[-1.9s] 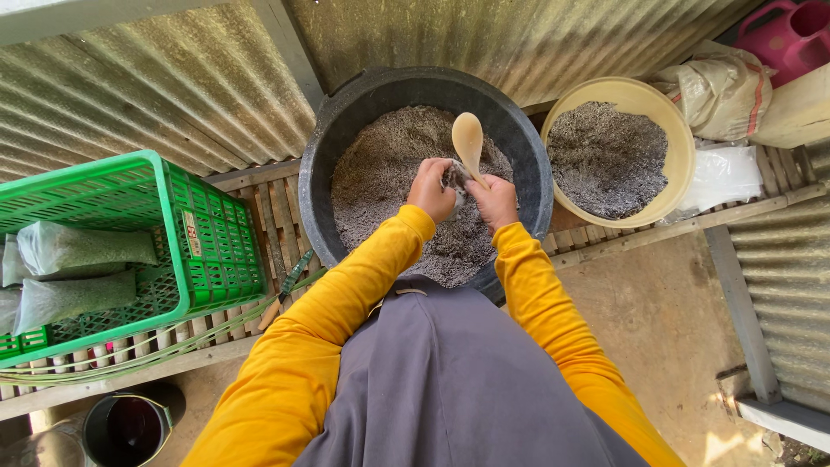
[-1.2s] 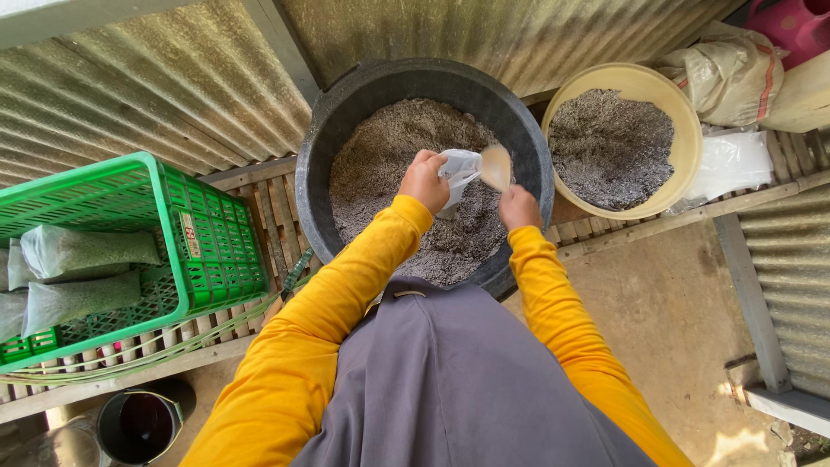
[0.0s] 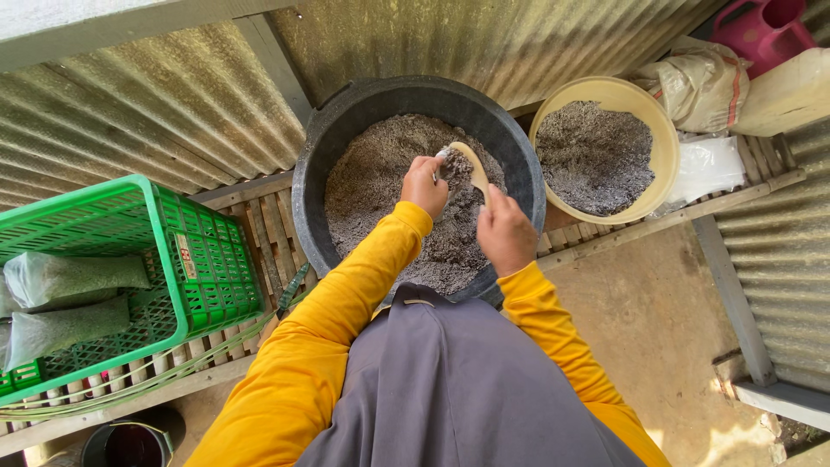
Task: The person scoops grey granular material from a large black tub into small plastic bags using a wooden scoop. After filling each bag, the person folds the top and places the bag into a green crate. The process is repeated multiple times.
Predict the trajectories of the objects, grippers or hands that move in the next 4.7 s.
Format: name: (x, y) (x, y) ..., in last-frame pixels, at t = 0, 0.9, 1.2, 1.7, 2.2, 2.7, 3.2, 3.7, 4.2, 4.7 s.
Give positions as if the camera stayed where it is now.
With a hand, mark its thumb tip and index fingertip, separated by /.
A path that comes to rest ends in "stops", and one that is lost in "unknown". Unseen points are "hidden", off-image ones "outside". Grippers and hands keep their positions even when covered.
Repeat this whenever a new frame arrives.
wooden scoop: (473, 166) (473, 136) (473, 248) (458, 242) (502, 202) (483, 171) (485, 145) (464, 138) (479, 131) (500, 205)
small clear plastic bag: (442, 169) (450, 183) (442, 182) (439, 167) (449, 168) (460, 167) (452, 167) (451, 169) (457, 178) (449, 178)
left hand: (439, 179)/(442, 159) (427, 181)/(433, 171) (427, 184)/(433, 162) (422, 172)/(426, 147) (435, 176)/(438, 155) (457, 185)/(455, 155) (452, 185)/(444, 151) (453, 191)/(450, 160) (436, 173)/(442, 161) (436, 175)/(437, 163)
right hand: (485, 206)/(492, 183) (480, 176)/(483, 182) (492, 248)/(500, 249) (476, 249)/(476, 249) (528, 224)/(529, 217) (504, 188)/(513, 194) (506, 178)/(513, 174) (467, 172)/(466, 177) (488, 170)/(492, 181) (503, 224)/(511, 221)

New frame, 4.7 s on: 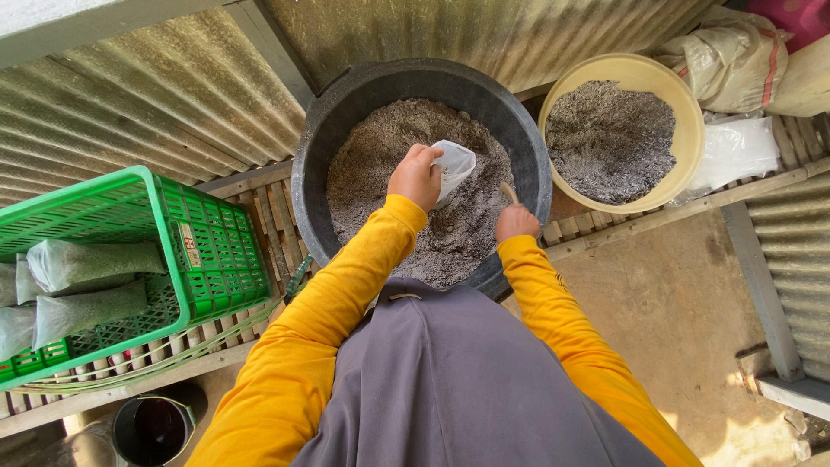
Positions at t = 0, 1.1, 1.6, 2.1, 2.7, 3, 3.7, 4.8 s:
wooden scoop: (508, 195) (508, 195) (479, 165) (462, 153) (493, 219) (479, 228) (506, 186) (483, 180)
small clear plastic bag: (451, 170) (452, 170) (450, 178) (444, 181) (444, 176) (445, 174) (448, 172) (429, 174)
left hand: (437, 166)/(438, 154) (438, 160)/(449, 140) (446, 161)/(453, 141) (435, 158)/(441, 139) (428, 163)/(436, 143) (430, 162)/(439, 143) (438, 161)/(445, 139) (415, 164)/(420, 140)
right hand: (511, 215)/(519, 211) (527, 224)/(523, 214) (498, 193)/(500, 186) (480, 188)/(486, 170) (510, 223)/(517, 227) (489, 237)/(493, 240) (536, 212)/(534, 202) (490, 196)/(495, 191)

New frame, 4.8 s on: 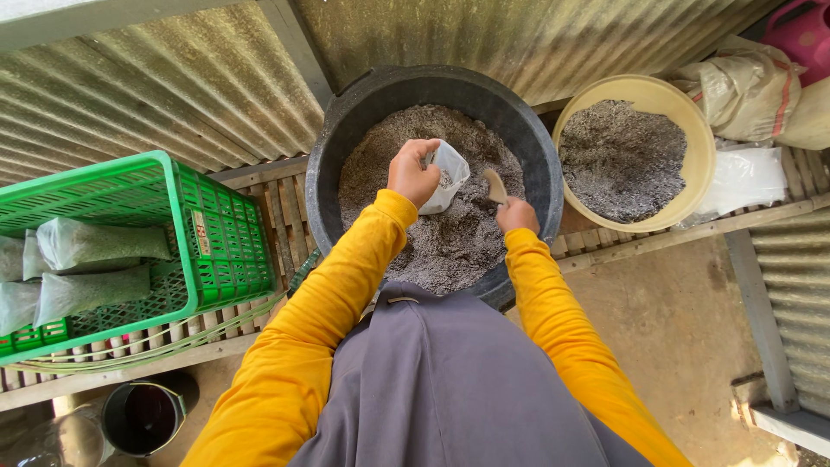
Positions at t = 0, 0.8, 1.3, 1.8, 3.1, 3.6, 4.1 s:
wooden scoop: (494, 187) (464, 160) (424, 163) (405, 136) (482, 198) (444, 162) (431, 161)
small clear plastic bag: (445, 176) (427, 175) (412, 185) (408, 184) (423, 176) (426, 176) (420, 183)
left hand: (432, 165)/(439, 142) (415, 165)/(421, 146) (400, 175)/(400, 154) (397, 176)/(394, 170) (408, 170)/(417, 153) (415, 165)/(418, 146) (409, 164)/(409, 145)
right hand: (501, 203)/(505, 199) (484, 194)/(478, 180) (447, 204)/(452, 178) (425, 173)/(431, 174) (503, 217)/(504, 212) (466, 188)/(468, 172) (453, 197)/(457, 173)

